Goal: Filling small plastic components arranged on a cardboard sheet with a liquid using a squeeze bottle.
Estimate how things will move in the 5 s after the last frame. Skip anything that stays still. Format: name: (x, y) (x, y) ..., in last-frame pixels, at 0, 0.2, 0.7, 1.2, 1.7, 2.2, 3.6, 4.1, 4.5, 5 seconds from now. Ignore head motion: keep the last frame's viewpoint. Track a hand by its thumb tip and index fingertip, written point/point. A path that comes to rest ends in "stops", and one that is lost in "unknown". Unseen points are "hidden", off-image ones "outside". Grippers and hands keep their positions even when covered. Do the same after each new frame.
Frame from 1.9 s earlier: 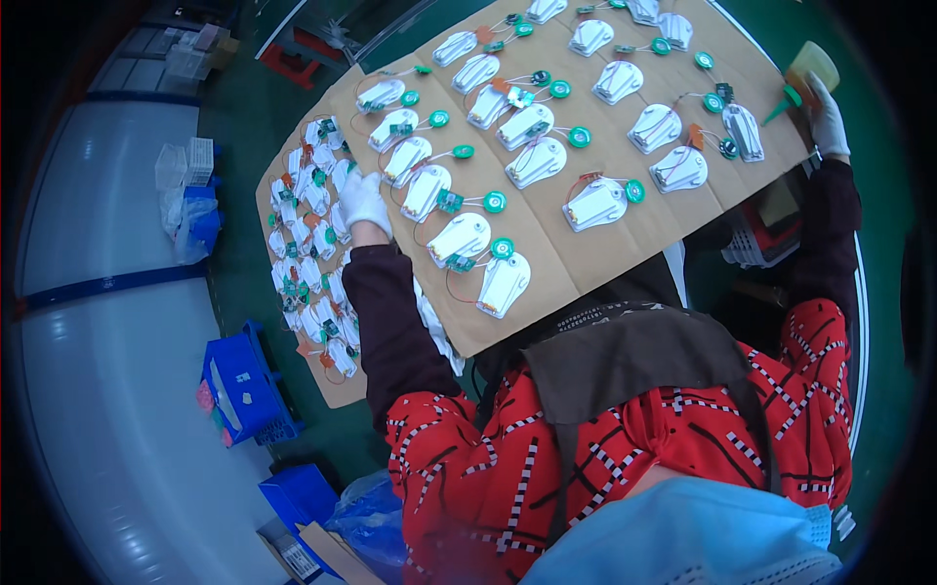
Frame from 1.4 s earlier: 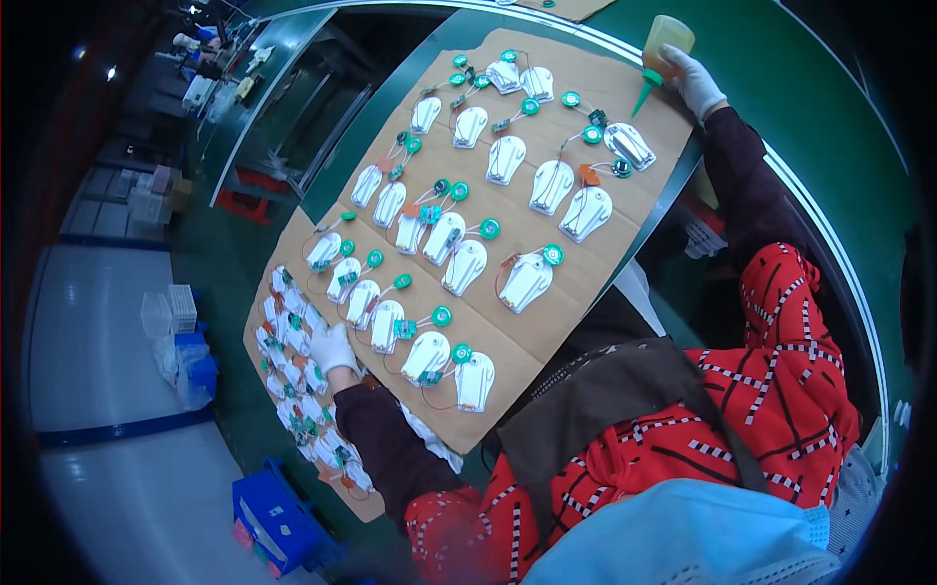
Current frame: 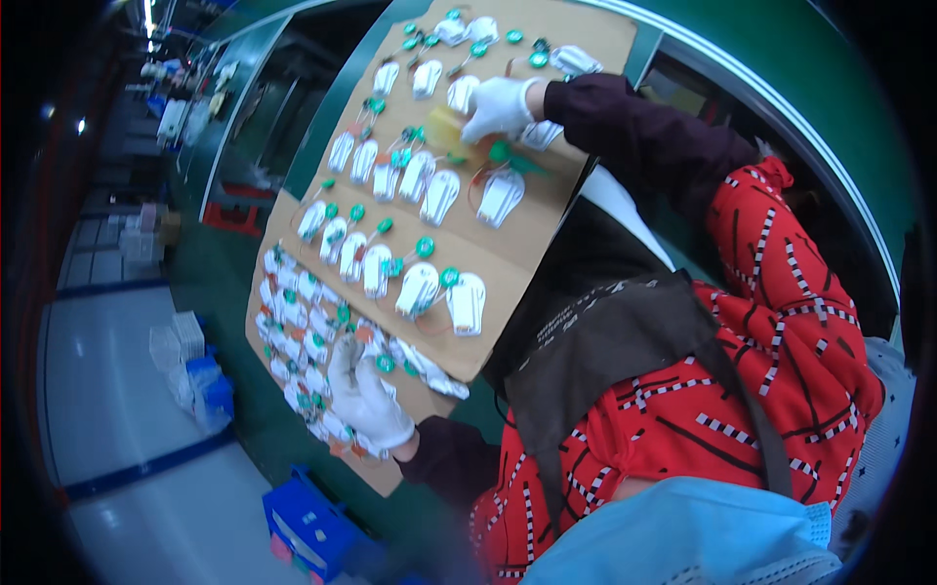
squeeze bottle with green nozzle: (457, 137) (496, 133) (496, 133) (496, 133) (496, 133) (496, 133) (496, 133) (496, 133) (496, 133) (456, 175)
large cardboard sheet with rows of components: (439, 175) (439, 175) (439, 175) (466, 167) (473, 154) (480, 150) (473, 160) (468, 190) stops
cardboard sheet with piled components: outside outside outside outside outside outside outside (653, 21) stops
left hand: (359, 362)/(345, 342) (358, 318)/(341, 294) outside outside outside outside outside outside (282, 347)/(274, 326) (370, 396)/(364, 368)
right hand: (468, 140)/(493, 129) (484, 90)/(492, 90) outside outside outside (567, 14)/(551, 5) (667, 7)/(678, 12) outside (476, 153)/(457, 140) (443, 208)/(454, 169)

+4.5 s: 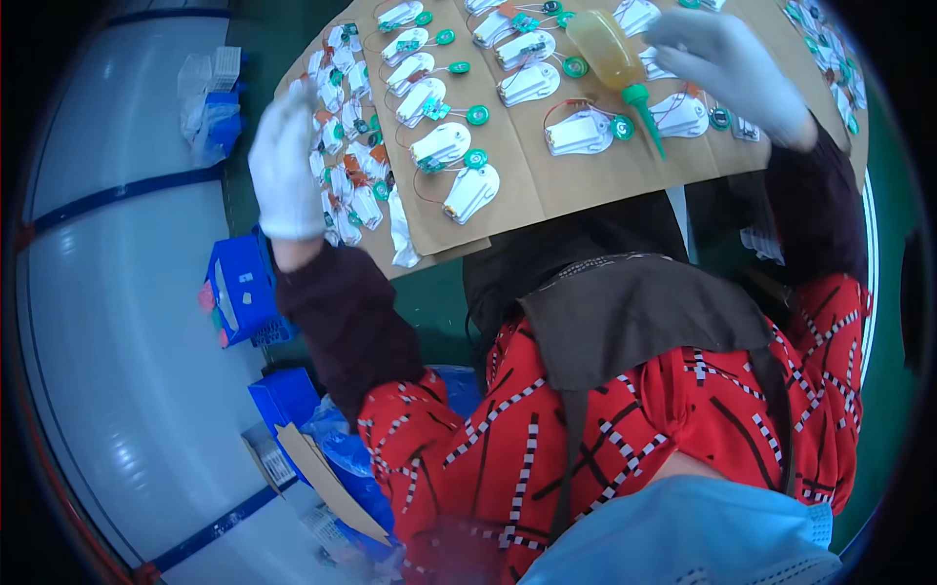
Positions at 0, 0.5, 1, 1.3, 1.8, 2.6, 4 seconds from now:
squeeze bottle with green nozzle: (611, 56) (600, 57) (708, 61) (768, 91) (793, 84) outside outside
left hand: (300, 112)/(304, 84) (370, 214)/(381, 178) (322, 265)/(325, 223) (358, 232)/(365, 188) outside outside (471, 28)/(450, 15)
right hand: (666, 59)/(653, 31) (577, 74)/(612, 50) (763, 15)/outside (820, 96)/(766, 55) (826, 96)/(794, 66) unknown

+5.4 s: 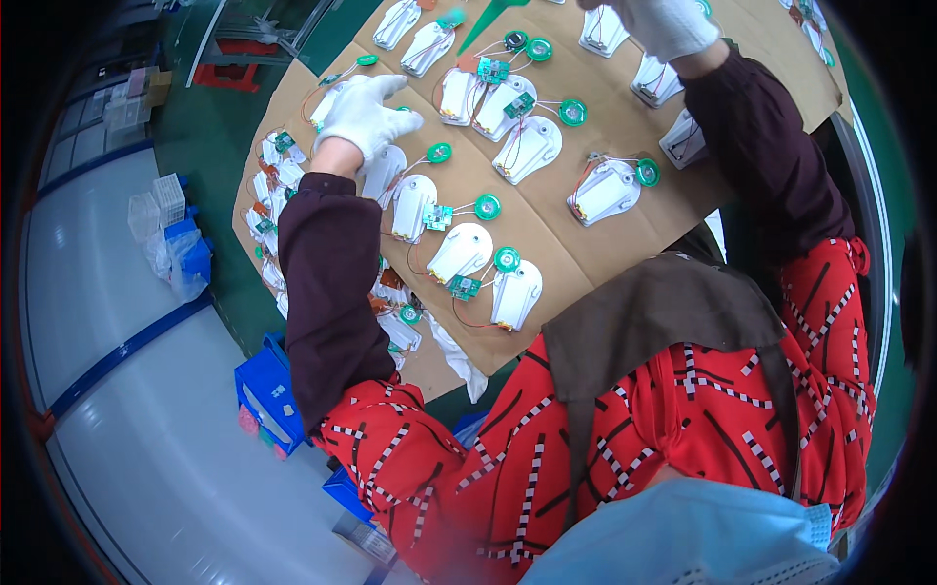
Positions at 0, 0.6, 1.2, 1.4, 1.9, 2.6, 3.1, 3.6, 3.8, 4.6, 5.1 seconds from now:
squeeze bottle with green nozzle: (505, 6) outside outside outside outside outside outside outside (389, 0) outside outside
white plastic component with wired green disc: (427, 48) (427, 48) (442, 35) (439, 37) (435, 45) (436, 46) (435, 41) (427, 39) stops
left hand: (417, 116)/(399, 77) (370, 50)/(356, 39) (438, 41)/(423, 40) (424, 36)/(409, 36) (393, 45)/(397, 45) (389, 49)/(391, 49) (390, 51)/(394, 49) (388, 51)/(391, 50) (388, 51)/(390, 50) (341, 36)/(338, 31) (395, 19)/(381, 16)

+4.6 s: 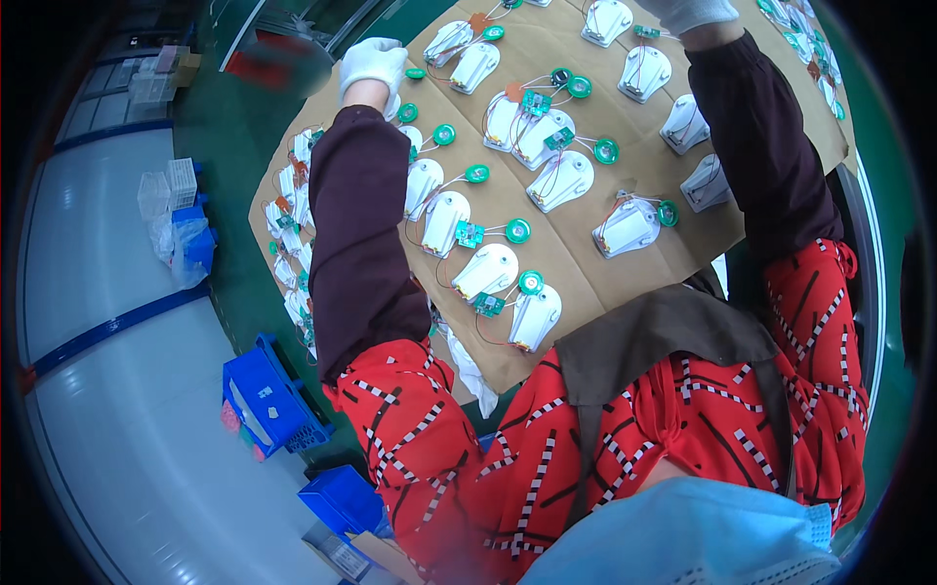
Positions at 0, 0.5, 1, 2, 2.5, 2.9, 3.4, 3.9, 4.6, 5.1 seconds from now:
squeeze bottle with green nozzle: outside outside outside outside outside outside outside (453, 0) outside (439, 2)
white plastic component with wired green disc: (448, 42) (458, 26) (455, 27) (457, 30) (459, 34) stops
left hand: (400, 50)/(396, 45) (452, 44)/(438, 38) (446, 33)/(433, 34) (420, 37)/(421, 39) stops
right hand: outside outside outside outside outside outside outside (450, 1)/outside outside (440, 4)/outside

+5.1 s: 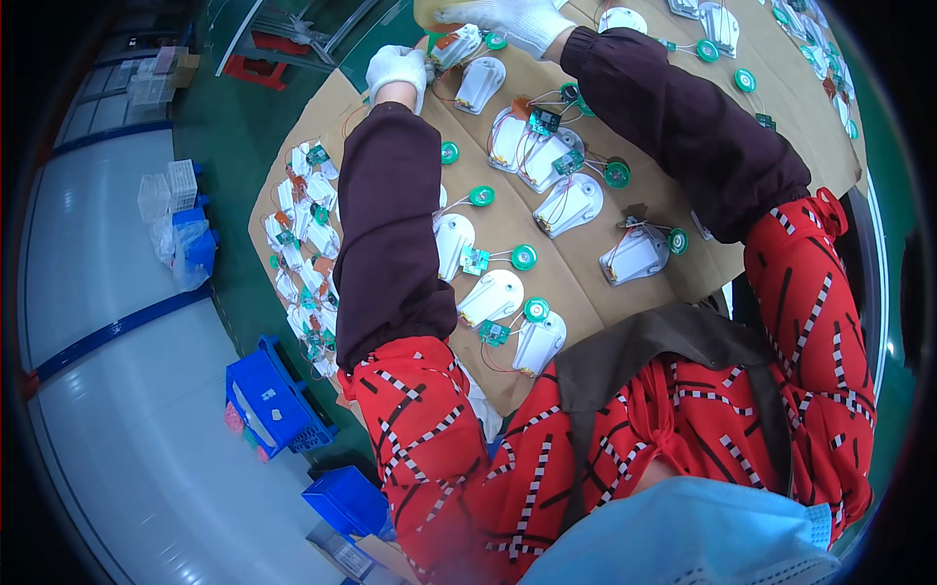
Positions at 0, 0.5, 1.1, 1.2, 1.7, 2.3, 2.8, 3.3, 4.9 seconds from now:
squeeze bottle with green nozzle: (436, 13) (439, 12) (453, 4) outside (878, 227) (869, 252) (867, 261) (824, 248) (839, 259)
left hand: (418, 52)/(419, 55) (417, 52)/(418, 54) (412, 53)/(410, 54) (410, 56)/(409, 56) (500, 52)/(483, 47) (745, 227)/(740, 213) (752, 224)/(739, 214) (731, 210)/(722, 202) (728, 213)/(717, 203)
right hand: (438, 16)/outside (435, 18)/outside outside outside unknown

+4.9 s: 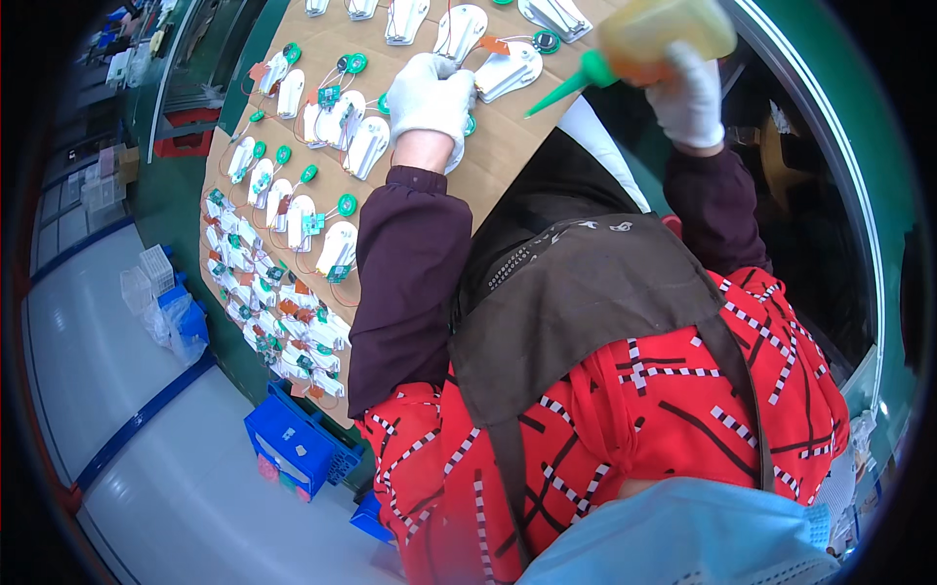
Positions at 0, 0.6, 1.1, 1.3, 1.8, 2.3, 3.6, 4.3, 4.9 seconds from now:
squeeze bottle with green nozzle: (656, 35) outside outside outside outside outside outside outside outside
left hand: (463, 76)/(454, 75) (459, 19)/(424, 26) (419, 26)/(411, 24) (429, 25)/(429, 29) (422, 33)/(424, 35) (419, 37)/(420, 39) (418, 36)/(418, 38) (407, 32)/(409, 31) (400, 31)/(381, 12)
right hand: (670, 52)/(655, 18) outside outside outside (486, 1)/outside (513, 19)/outside (528, 3)/outside outside outside

